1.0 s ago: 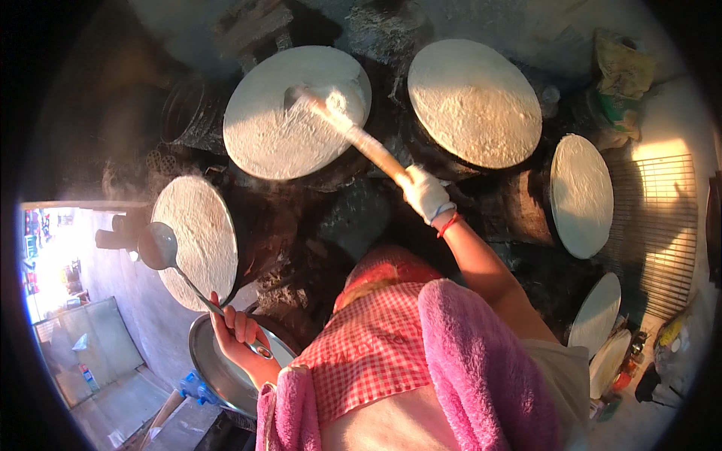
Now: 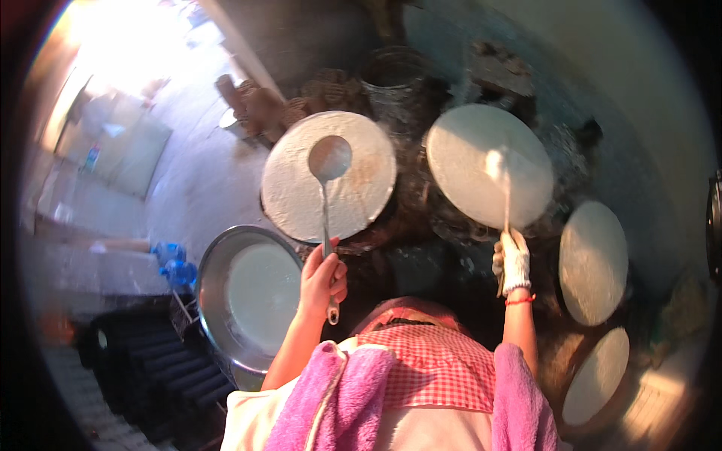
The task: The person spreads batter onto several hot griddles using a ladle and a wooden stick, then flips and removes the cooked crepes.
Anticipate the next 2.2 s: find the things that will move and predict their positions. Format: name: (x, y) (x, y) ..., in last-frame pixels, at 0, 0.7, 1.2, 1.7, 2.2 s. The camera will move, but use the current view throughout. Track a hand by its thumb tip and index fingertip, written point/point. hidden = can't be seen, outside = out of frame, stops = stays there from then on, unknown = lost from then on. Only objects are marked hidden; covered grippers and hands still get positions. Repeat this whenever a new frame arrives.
metal ladle: (326, 209) (465, 221) (472, 196) (467, 221) (269, 230)
wooden spreading stick: (507, 201) (508, 221) (501, 198) (487, 225) (507, 215)
left hand: (332, 255)/(335, 240) (466, 239)/(471, 236) (478, 211)/(476, 215) (453, 221)/(471, 218) (242, 283)/(274, 262)
right hand: (505, 233)/(505, 229) (504, 256)/(501, 249) (513, 246)/(508, 236) (500, 258)/(493, 252) (502, 260)/(506, 249)

